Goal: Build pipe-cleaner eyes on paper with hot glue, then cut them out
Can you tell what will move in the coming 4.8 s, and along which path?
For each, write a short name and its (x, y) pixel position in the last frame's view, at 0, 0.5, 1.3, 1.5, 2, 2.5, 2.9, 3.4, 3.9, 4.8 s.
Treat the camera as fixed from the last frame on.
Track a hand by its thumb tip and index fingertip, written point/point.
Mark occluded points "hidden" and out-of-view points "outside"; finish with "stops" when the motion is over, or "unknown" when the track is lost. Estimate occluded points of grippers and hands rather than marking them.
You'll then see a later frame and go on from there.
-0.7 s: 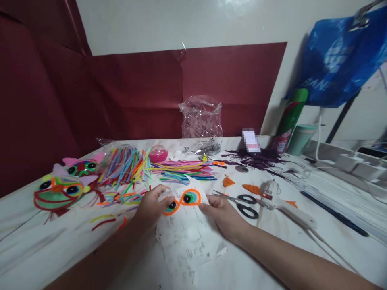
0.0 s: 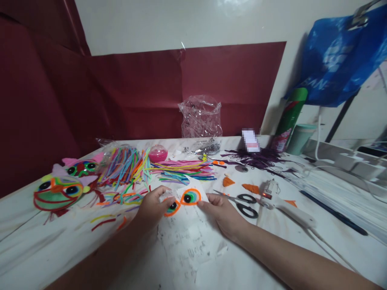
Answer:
white paper with orange pipe-cleaner eyes: (189, 227) (191, 227) (191, 223) (190, 224) (189, 225) (189, 222) (188, 224) (188, 225) (189, 224) (186, 235)
right hand: (198, 203)/(197, 207) (201, 197)/(199, 201) (201, 199)/(199, 198) (201, 198)/(197, 198) (198, 202)/(193, 200) (200, 199)/(202, 202) (200, 201)/(206, 205) (200, 203)/(206, 206) (199, 200)/(203, 206) (197, 204)/(194, 203)

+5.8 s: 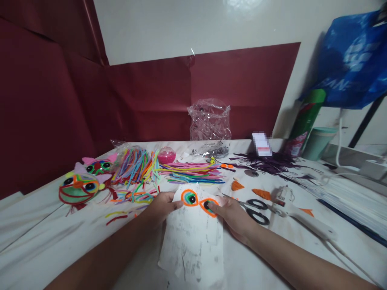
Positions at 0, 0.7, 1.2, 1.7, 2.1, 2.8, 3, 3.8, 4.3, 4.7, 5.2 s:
white paper with orange pipe-cleaner eyes: (194, 234) (193, 236) (195, 225) (185, 210) (185, 210) (182, 204) (184, 206) (191, 218) (196, 223) (198, 224) (199, 230)
black-handled scissors: (250, 208) (250, 208) (250, 208) (250, 208) (242, 203) (223, 203) (223, 203) (221, 202) (224, 200) stops
left hand: (186, 203)/(187, 204) (187, 204)/(188, 201) (189, 201)/(186, 196) (179, 190)/(172, 189) (178, 190)/(177, 187) (172, 186)/(172, 183) (175, 187)/(174, 184) (181, 194)/(180, 191) (186, 202)/(185, 196) (185, 198)/(186, 197) (186, 203)/(184, 200)
right hand: (207, 204)/(204, 205) (205, 207)/(203, 208) (213, 190)/(215, 204) (262, 161)/(260, 167) (258, 213)/(246, 210) (212, 201)/(213, 196) (213, 207)/(214, 201) (211, 212)/(216, 205) (214, 208)/(220, 204) stops

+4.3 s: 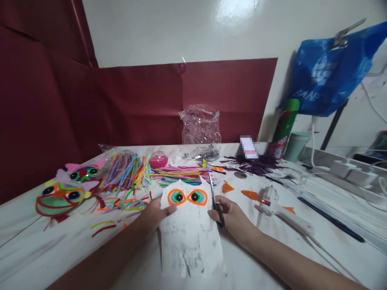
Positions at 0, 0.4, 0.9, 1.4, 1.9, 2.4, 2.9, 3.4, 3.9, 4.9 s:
white paper with orange pipe-cleaner eyes: (189, 228) (191, 230) (192, 236) (197, 258) (198, 266) (198, 269) (195, 266) (183, 243) (180, 247) (186, 254)
black-handled scissors: (215, 203) (216, 202) (216, 203) (210, 216) (210, 219) (209, 218) (210, 217) (211, 224) (212, 228) (211, 230)
left hand: (179, 207)/(178, 201) (178, 203)/(178, 202) (179, 208)/(177, 206) (178, 224)/(184, 206) (179, 231)/(181, 232) (181, 230)/(183, 231) (179, 226)/(176, 224) (171, 206)/(169, 210) (171, 206)/(167, 213) (174, 213)/(172, 218)
right hand: (206, 212)/(212, 208) (207, 212)/(212, 205) (207, 212)/(211, 205) (202, 231)/(207, 221) (201, 237)/(205, 224) (201, 235)/(205, 223) (201, 229)/(204, 219) (207, 237)/(208, 231) (207, 240)/(215, 238) (204, 246)/(213, 244)

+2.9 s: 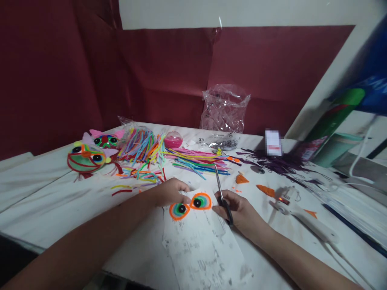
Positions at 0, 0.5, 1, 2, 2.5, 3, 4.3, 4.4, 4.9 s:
white paper with orange pipe-cleaner eyes: (201, 238) (192, 217) (189, 220) (194, 226) (187, 232) (190, 228) (185, 238) (183, 238) (192, 204)
black-handled scissors: (223, 200) (221, 207) (222, 210) (222, 211) (223, 216) (225, 215) (225, 219) (225, 220) (231, 202)
left hand: (190, 202)/(187, 200) (184, 183)/(181, 187) (185, 183)/(179, 188) (186, 190)/(183, 193) (184, 192)/(182, 196) (186, 189)/(182, 193) (187, 199)/(185, 202) (187, 198)/(186, 202) (186, 175)/(184, 180)
right hand: (212, 209)/(215, 201) (216, 217)/(217, 213) (216, 220)/(224, 219) (214, 224)/(221, 224) (215, 227)/(225, 229) (215, 224)/(231, 228) (218, 234)/(224, 232) (218, 233)/(224, 232) (221, 210)/(224, 207)

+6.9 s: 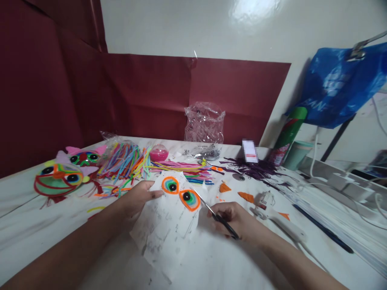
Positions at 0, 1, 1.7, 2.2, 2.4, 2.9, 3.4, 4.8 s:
white paper with orange pipe-cleaner eyes: (169, 222) (167, 231) (162, 234) (160, 237) (160, 235) (163, 229) (164, 223) (163, 224)
black-handled scissors: (216, 216) (216, 222) (219, 223) (218, 227) stops
left hand: (167, 193)/(165, 190) (168, 195)/(165, 197) (166, 196)/(161, 197) (168, 200)/(166, 198) (167, 200)/(168, 195) (166, 202)/(167, 199) (166, 196)/(166, 196) (166, 197)/(167, 195)
right hand: (207, 229)/(209, 222) (207, 238)/(207, 228) (211, 235)/(213, 233) (214, 243)/(216, 240) (216, 243)/(222, 240) (217, 243)/(221, 239) stops

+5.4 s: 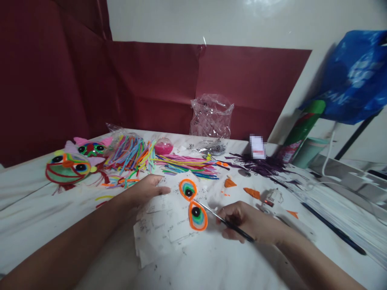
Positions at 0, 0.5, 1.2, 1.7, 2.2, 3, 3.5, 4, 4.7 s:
white paper with orange pipe-cleaner eyes: (169, 217) (169, 215) (167, 219) (167, 222) (165, 230) hidden hidden (177, 179) (181, 179)
black-handled scissors: (226, 222) (226, 221) (226, 226) (227, 229) (229, 237) (224, 206) (210, 218) (213, 218) (216, 221)
left hand: (172, 192)/(174, 189) (172, 189)/(172, 188) (172, 191)/(172, 192) (173, 194)/(173, 194) (174, 199)/(173, 201) unknown
right hand: (223, 238)/(223, 234) (222, 235)/(224, 232) (226, 242)/(231, 241) (227, 246)/(233, 241) (229, 254)/(226, 253) (217, 216)/(214, 213) (200, 231)/(199, 223) (202, 232)/(208, 226) (207, 234)/(217, 232)

